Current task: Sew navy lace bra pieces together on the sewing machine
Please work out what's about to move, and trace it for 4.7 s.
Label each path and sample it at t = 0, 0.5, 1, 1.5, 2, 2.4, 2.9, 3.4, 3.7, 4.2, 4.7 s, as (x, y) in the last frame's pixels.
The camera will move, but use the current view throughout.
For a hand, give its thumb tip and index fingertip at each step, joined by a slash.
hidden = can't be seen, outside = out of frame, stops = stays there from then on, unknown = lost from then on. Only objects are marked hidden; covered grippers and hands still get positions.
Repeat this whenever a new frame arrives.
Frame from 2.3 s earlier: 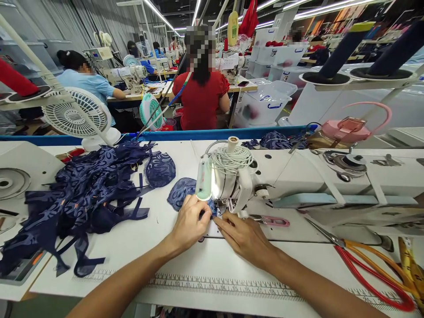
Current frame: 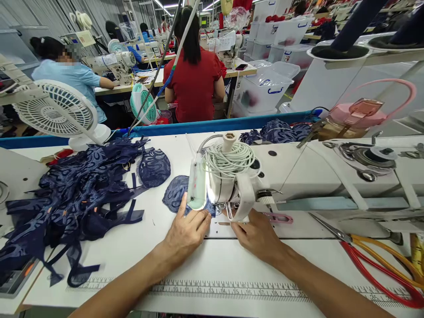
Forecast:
navy lace bra cup: (179, 194) (179, 188) (179, 188) (179, 188) (179, 190) (178, 192) (178, 192) (177, 191) (177, 214) (184, 251) (189, 263)
left hand: (205, 221)/(212, 218) (198, 215)/(212, 211) (197, 213)/(210, 209) (195, 212)/(209, 208) (193, 215)/(211, 209) (193, 217)/(211, 211) (193, 215)/(211, 208) (198, 207)/(203, 210) (185, 224)/(195, 225) (188, 248)/(192, 251) (191, 252)/(194, 253)
right hand: (237, 218)/(226, 219) (237, 217)/(225, 214) (237, 219)/(234, 223) (241, 217)/(237, 216) (246, 211)/(242, 221) (243, 214)/(236, 217) (246, 211)/(242, 220) (238, 211)/(238, 219) (233, 222)/(227, 222) (200, 249)/(188, 242) (198, 252)/(198, 255)

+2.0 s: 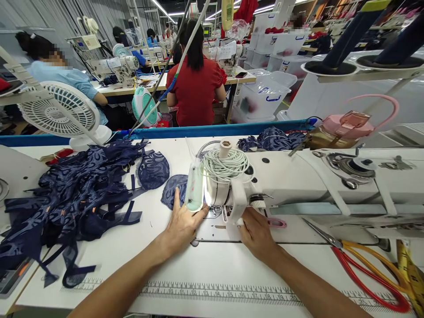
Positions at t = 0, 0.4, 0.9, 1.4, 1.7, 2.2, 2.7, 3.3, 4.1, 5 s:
navy lace bra cup: (177, 193) (176, 194) (176, 194) (175, 193) (175, 214) (183, 246) (188, 256) outside (150, 307) outside
navy lace bra cup: (153, 170) (153, 170) (153, 170) (153, 170) (153, 170) (153, 170) (153, 170) (153, 170) (173, 226) (185, 229)
left hand: (190, 218)/(208, 212) (190, 219)/(208, 213) (190, 218)/(208, 211) (195, 209)/(200, 213) (182, 226)/(192, 227) (185, 249)/(188, 252) (187, 253)/(190, 254) (130, 280)/(136, 287) (154, 265)/(156, 270) (185, 277)/(185, 280)
right hand: (242, 214)/(237, 224) (238, 217)/(232, 220) (242, 214)/(238, 223) (234, 214)/(234, 222) (228, 225)/(223, 225) (196, 250)/(185, 243) (193, 253)/(194, 256) (157, 199)/(153, 199) (156, 265)/(160, 264) (193, 281)/(192, 286)

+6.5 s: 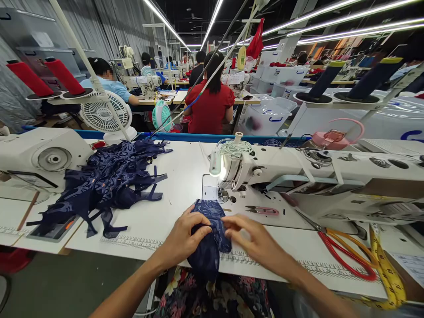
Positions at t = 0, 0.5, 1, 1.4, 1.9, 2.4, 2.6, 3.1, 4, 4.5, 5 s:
navy lace bra cup: (204, 255) (181, 237) (201, 227) (203, 224) (202, 225) (203, 220) (204, 220) (204, 219) stops
left hand: (208, 225)/(209, 231) (200, 205)/(201, 211) (215, 199)/(216, 201) (216, 198)/(215, 199) (214, 197)/(215, 199) (214, 196)/(212, 200) (214, 196)/(212, 200) (216, 195)/(211, 198) stops
right hand: (230, 229)/(226, 226) (210, 221)/(210, 227) (221, 198)/(220, 205) (226, 205)/(225, 204) (226, 207)/(221, 200) (226, 208)/(223, 201) (226, 208)/(223, 200) (226, 208)/(222, 198) (245, 196)/(242, 206) (244, 196)/(239, 202) (235, 208)/(221, 198)

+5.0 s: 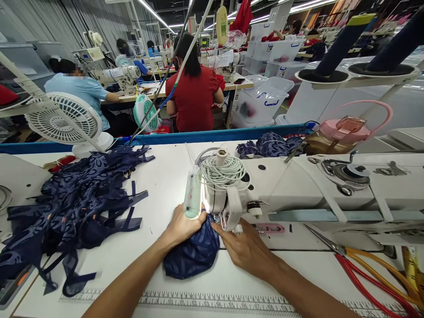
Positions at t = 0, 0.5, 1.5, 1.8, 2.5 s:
navy lace bra cup: (192, 250) (188, 247) outside outside outside
left hand: (201, 213)/(203, 216) (196, 208)/(196, 211) (213, 294)/(213, 283) (212, 294)/(211, 301) (224, 292)/(227, 287)
right hand: (227, 234)/(210, 222) (226, 231)/(213, 224) (218, 296)/(227, 304) (234, 311)/(242, 314) (231, 297)/(222, 256)

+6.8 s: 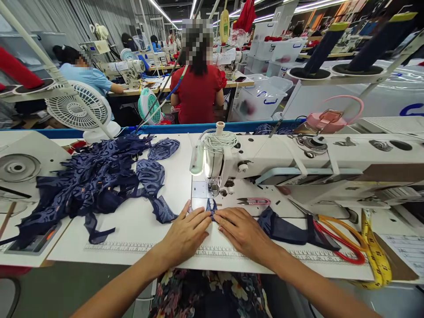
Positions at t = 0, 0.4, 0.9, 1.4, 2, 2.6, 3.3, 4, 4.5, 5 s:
navy lace bra band with wings: (212, 210) (213, 212) (215, 212) (217, 213) (217, 213) (216, 216) (218, 220) (222, 230) (226, 238) (224, 235)
left hand: (207, 232)/(214, 218) (207, 232)/(215, 218) (215, 242)/(218, 220) (217, 244)/(220, 224) (213, 239)/(220, 222) (213, 224)/(213, 214) (209, 221)/(212, 225) (222, 229)/(221, 238) (231, 240)/(224, 247) (221, 243)/(222, 238)
right hand: (222, 227)/(212, 218) (223, 210)/(213, 202) (224, 225)/(216, 219) (225, 226)/(219, 222) (225, 225)/(220, 222) (225, 226)/(221, 224) (228, 224)/(223, 224) (227, 232)/(225, 214) (226, 242)/(224, 221) (221, 233)/(223, 216)

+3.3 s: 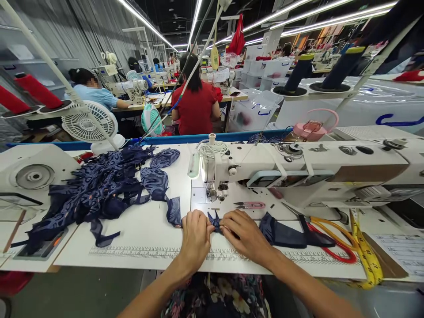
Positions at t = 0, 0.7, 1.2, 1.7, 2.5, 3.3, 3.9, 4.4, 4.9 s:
navy lace bra band with wings: (215, 222) (219, 229) (222, 236) (220, 233) (219, 235) (208, 237) (212, 239) (211, 240) (218, 242)
scissors with red and orange handles: (318, 230) (318, 230) (318, 230) (318, 230) (318, 230) (287, 245) (254, 262) (251, 259) (251, 251)
left hand: (208, 224)/(210, 228) (218, 229)/(218, 238) (226, 237)/(220, 245) (217, 240)/(218, 236) (216, 238)/(216, 243) (212, 234)/(208, 241) (212, 237)/(209, 244) (212, 238)/(207, 247) (216, 234)/(215, 240)
right hand: (224, 226)/(220, 226) (223, 231)/(221, 215) (222, 238)/(219, 221) (217, 231)/(219, 217) (216, 233)/(221, 240) unknown

